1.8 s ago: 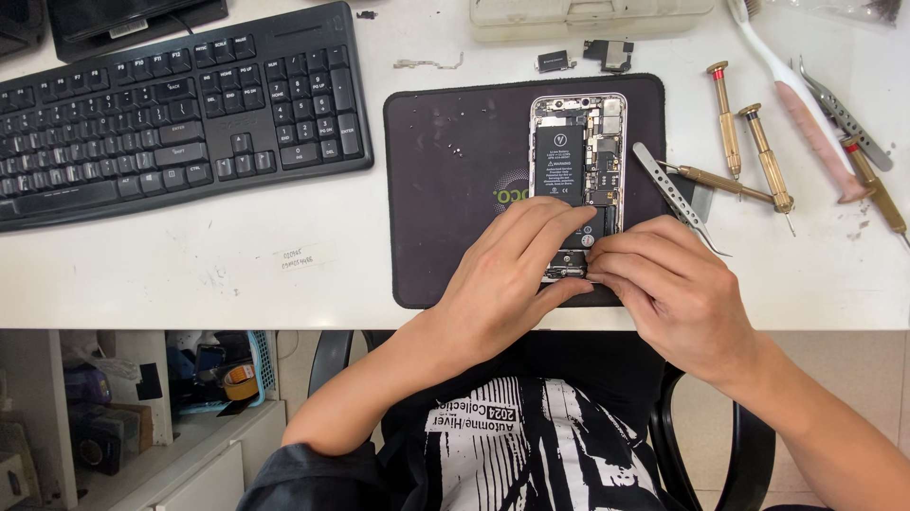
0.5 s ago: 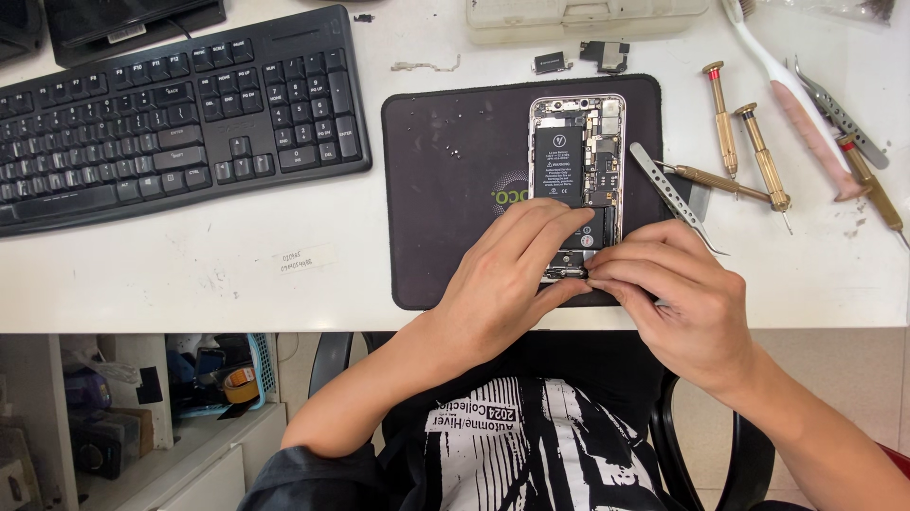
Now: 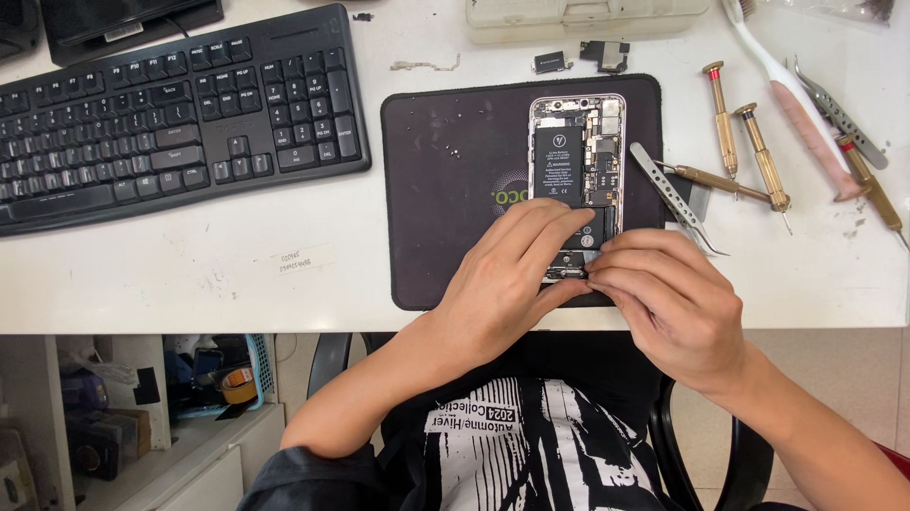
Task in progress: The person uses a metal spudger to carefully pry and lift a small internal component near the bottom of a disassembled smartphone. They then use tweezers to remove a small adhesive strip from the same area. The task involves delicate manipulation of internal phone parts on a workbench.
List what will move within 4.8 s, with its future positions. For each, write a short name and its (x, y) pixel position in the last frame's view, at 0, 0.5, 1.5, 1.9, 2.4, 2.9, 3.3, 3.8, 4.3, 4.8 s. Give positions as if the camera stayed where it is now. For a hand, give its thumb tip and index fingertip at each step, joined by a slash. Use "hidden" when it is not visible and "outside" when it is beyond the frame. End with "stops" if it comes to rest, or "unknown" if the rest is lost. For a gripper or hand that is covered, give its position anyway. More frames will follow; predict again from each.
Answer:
left hand: (581, 294)/(588, 212) (582, 294)/(589, 213) (585, 292)/(589, 213) (584, 290)/(589, 212) (591, 271)/(601, 250) (597, 275)/(604, 256) (582, 299)/(597, 240) (587, 292)/(587, 227) stops
right hand: (600, 280)/(598, 270) (599, 287)/(597, 277) (602, 304)/(601, 292) (604, 312)/(603, 299) (607, 271)/(610, 254) (608, 263)/(603, 237) (608, 263)/(608, 243) (604, 272)/(602, 257) (606, 277)/(601, 263) (605, 294)/(603, 280)

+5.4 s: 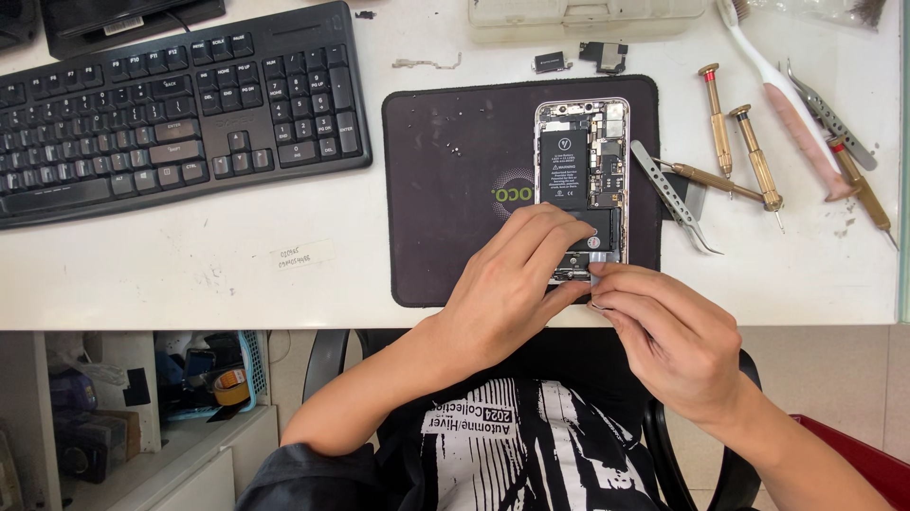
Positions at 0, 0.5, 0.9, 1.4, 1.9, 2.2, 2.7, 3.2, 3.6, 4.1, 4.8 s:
white adhesive strip: (597, 268) (597, 270) (599, 277) (604, 285) (598, 299) (597, 306) (607, 312) (607, 286) (607, 264) (600, 269) (600, 288)
left hand: (584, 292)/(587, 229) (584, 291)/(587, 228) (583, 291)/(586, 229) (586, 295)/(588, 233) (584, 294)/(586, 233) (584, 295)/(585, 232) (585, 296)/(589, 235) (588, 276)/(603, 245) (595, 271)/(605, 251) (589, 303)/(592, 247) (583, 296)/(587, 242)
right hand: (600, 298)/(601, 294) (600, 314)/(601, 309) (599, 324)/(603, 318) (605, 342)/(610, 334) (600, 360)/(604, 352) (599, 373)/(604, 362) (617, 383)/(621, 370) (613, 273)/(617, 258) (611, 269)/(613, 237) (615, 261)/(609, 246) (610, 281)/(607, 272)

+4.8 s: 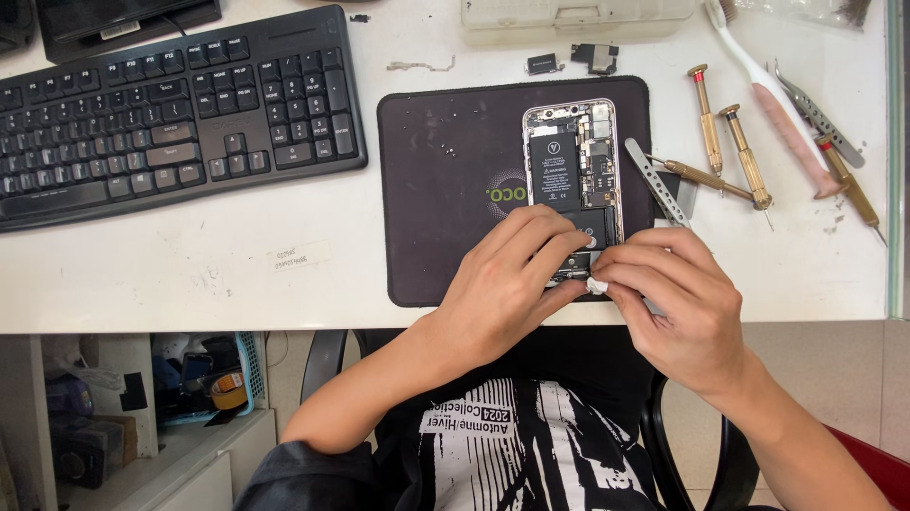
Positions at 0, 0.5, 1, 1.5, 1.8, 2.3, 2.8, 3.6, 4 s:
white adhesive strip: (596, 285) (598, 294) (600, 331) (777, 248) (758, 232) (726, 206) stops
curved silver tweezers: (661, 192) (661, 192) (661, 192) (661, 192) (661, 192) (661, 192) (664, 194) (676, 266) (670, 280)
left hand: (579, 293)/(583, 239) (581, 293)/(584, 239) (581, 291)/(581, 236) (566, 292)/(570, 255) stops
right hand: (606, 279)/(603, 269) (603, 291)/(600, 284) (607, 323)/(609, 316) (770, 250)/(767, 225) (780, 245)/(753, 240) (780, 245)/(744, 225) (663, 240)/(683, 199) (640, 263)/(638, 244) (641, 276)/(634, 258)

